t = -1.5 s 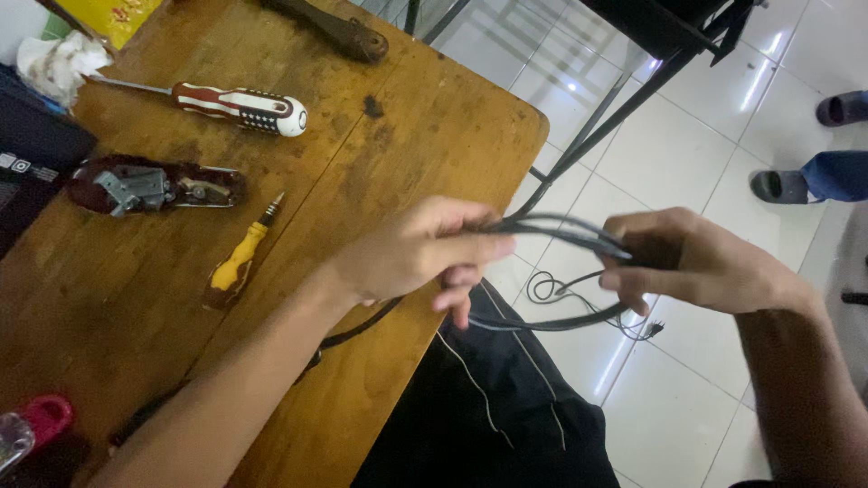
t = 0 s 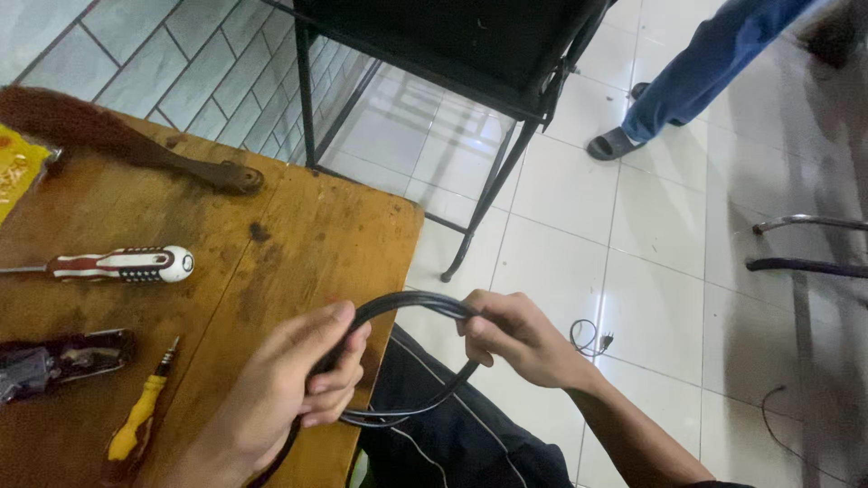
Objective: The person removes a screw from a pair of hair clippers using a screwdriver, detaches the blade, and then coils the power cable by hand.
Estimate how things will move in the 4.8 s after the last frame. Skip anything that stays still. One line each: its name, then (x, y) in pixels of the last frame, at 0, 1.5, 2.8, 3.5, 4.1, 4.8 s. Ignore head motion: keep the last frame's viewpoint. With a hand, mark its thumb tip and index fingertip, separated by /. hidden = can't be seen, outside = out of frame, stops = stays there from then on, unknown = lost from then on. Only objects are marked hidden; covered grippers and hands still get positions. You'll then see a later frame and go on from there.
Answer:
black power cable: (407, 352) (417, 347) (402, 309) (369, 329) (349, 341) (388, 337)
left hand: (340, 309)/(353, 351) (358, 332)/(344, 381) (334, 307)/(349, 328) (321, 330)/(337, 360) (286, 337)/(286, 373) (308, 315)/(300, 359)
right hand: (468, 323)/(470, 343) (486, 310)/(474, 301) (642, 253)/(637, 251) (528, 300)/(528, 290) (469, 280)/(470, 262) (475, 305)/(482, 320)

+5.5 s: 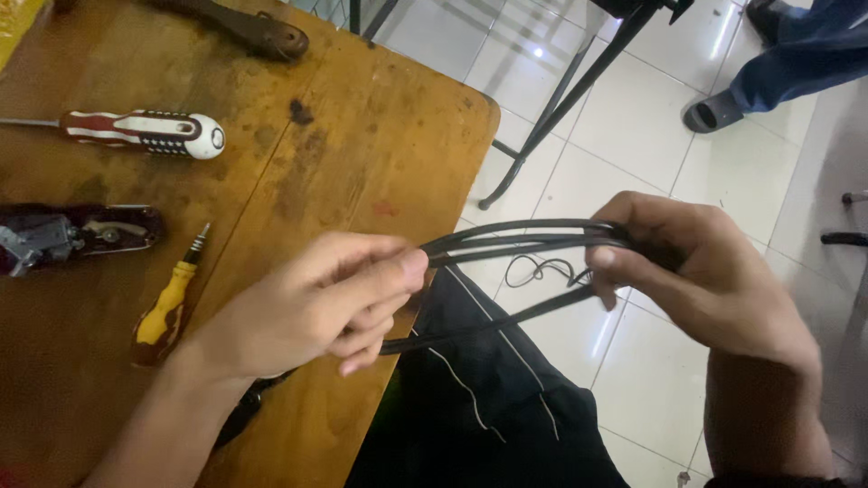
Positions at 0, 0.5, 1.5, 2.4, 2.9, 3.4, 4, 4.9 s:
black power cable: (509, 271) (455, 277) (418, 222) (429, 241) (477, 253) (488, 250) (461, 250) (444, 255)
left hand: (416, 264)/(386, 313) (384, 228)/(376, 285) (361, 253)/(359, 316) (334, 216)/(335, 268) (362, 210)/(364, 263) (393, 253)/(355, 302) (353, 205)/(334, 275) (356, 205)/(338, 267)
right hand: (595, 266)/(593, 267) (575, 232)/(563, 236) (586, 465)/(595, 458) (502, 176)/(535, 155) (573, 201)/(616, 194) (615, 225)/(643, 214) (565, 175)/(590, 192) (543, 210)/(557, 187)

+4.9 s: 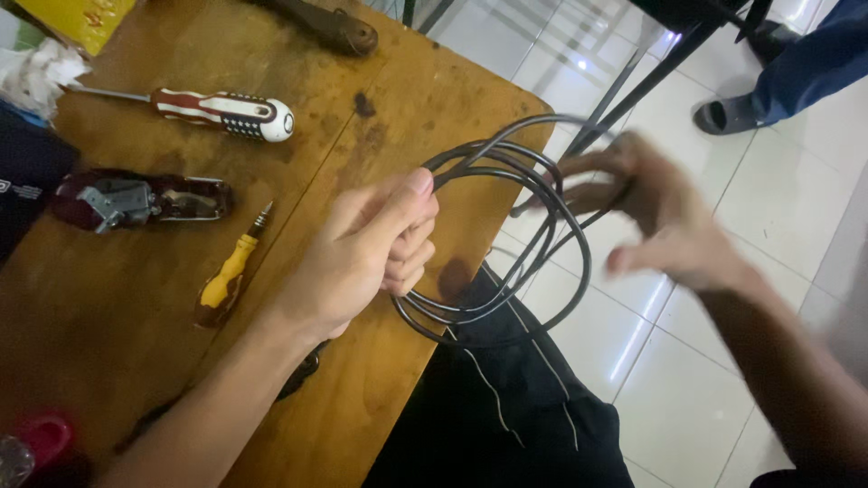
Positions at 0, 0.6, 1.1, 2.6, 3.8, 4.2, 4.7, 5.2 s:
black power cable: (499, 233) (542, 218) (521, 208) (523, 250) (513, 193) (497, 180) (515, 223) (505, 242)
left hand: (422, 179)/(399, 236) (427, 186)/(411, 243) (411, 172)/(421, 231) (456, 188)/(454, 245) (401, 157)/(416, 218) (394, 138)/(410, 199) (446, 174)/(455, 245) (427, 204)/(442, 266)
right hand: (600, 197)/(612, 177) (672, 200)/(703, 191) (623, 197)/(662, 189) (692, 175)/(679, 197) (685, 286)/(677, 288) (650, 339)/(647, 331) (526, 435)/(561, 404) (497, 241)/(575, 178)

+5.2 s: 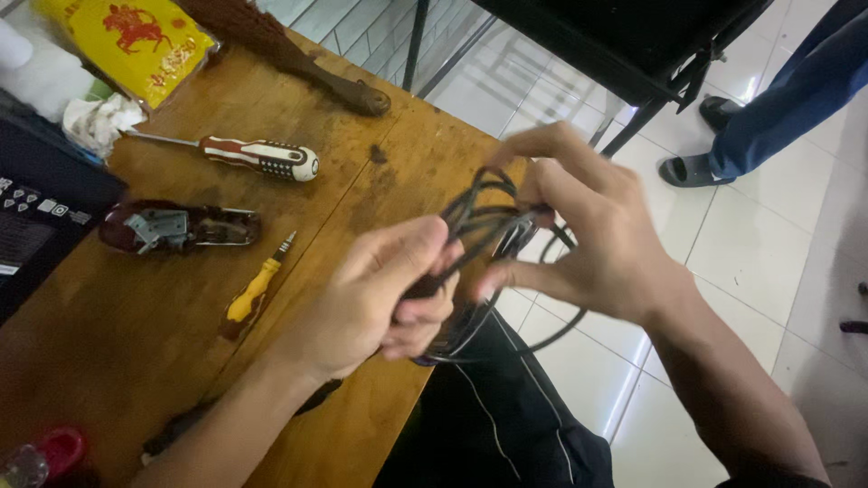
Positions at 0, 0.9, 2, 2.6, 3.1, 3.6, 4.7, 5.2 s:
black power cable: (491, 264) (503, 269) (509, 292) (539, 297) (574, 280) (595, 308) (543, 361) (528, 248)
left hand: (434, 234)/(443, 283) (440, 214)/(437, 258) (440, 290)/(461, 312) (507, 297)/(481, 306) (556, 285)/(522, 274) (566, 326)/(523, 312) (396, 257)/(386, 275) (441, 176)/(436, 249)
right hand: (485, 265)/(542, 219) (583, 276)/(625, 241) (621, 284)/(666, 288) (579, 294)/(636, 301) (606, 274)/(661, 281) (626, 316)/(672, 311) (719, 357)/(720, 394) (588, 387)/(590, 393)

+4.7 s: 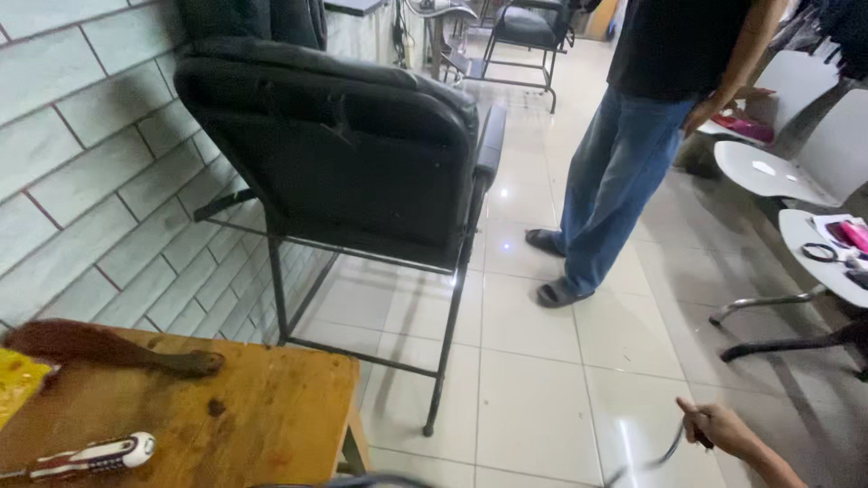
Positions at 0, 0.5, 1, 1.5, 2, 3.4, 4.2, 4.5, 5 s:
black power cable: (488, 480) (424, 376) (274, 450) (376, 427) (361, 458) (392, 345) (497, 476) outside outside
left hand: (285, 442)/(284, 463) (234, 391)/(255, 446) (164, 415)/(201, 476) (196, 419)/(232, 469) (242, 427)/(277, 477) (120, 448)/outside outside outside outside
right hand: (661, 398)/(683, 434) (565, 484)/outside (627, 385)/(631, 399) (478, 382)/(468, 413) (432, 426)/(414, 456) outside/(629, 480) (541, 339)/(536, 337) (489, 321)/(497, 302) outside

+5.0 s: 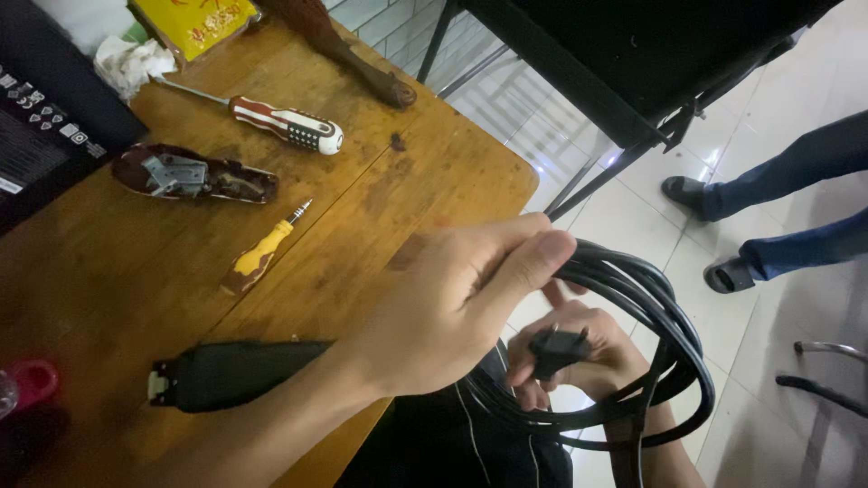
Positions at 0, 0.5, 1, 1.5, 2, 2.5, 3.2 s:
black power cable: (604, 342) (603, 317) (586, 273) (565, 313) (567, 312) (606, 318) (506, 250)
left hand: (555, 245)/(548, 308) (554, 259)/(569, 312) (551, 242)/(543, 281) (543, 245)/(536, 286) (554, 255)/(524, 306) (545, 246)/(538, 298) (432, 210)/(418, 247)
right hand: (549, 376)/(530, 370) (669, 306)/(644, 258) (516, 328)/(539, 308) (675, 350)/(685, 323) outside (719, 182)/(763, 142) (576, 321)/(569, 308)

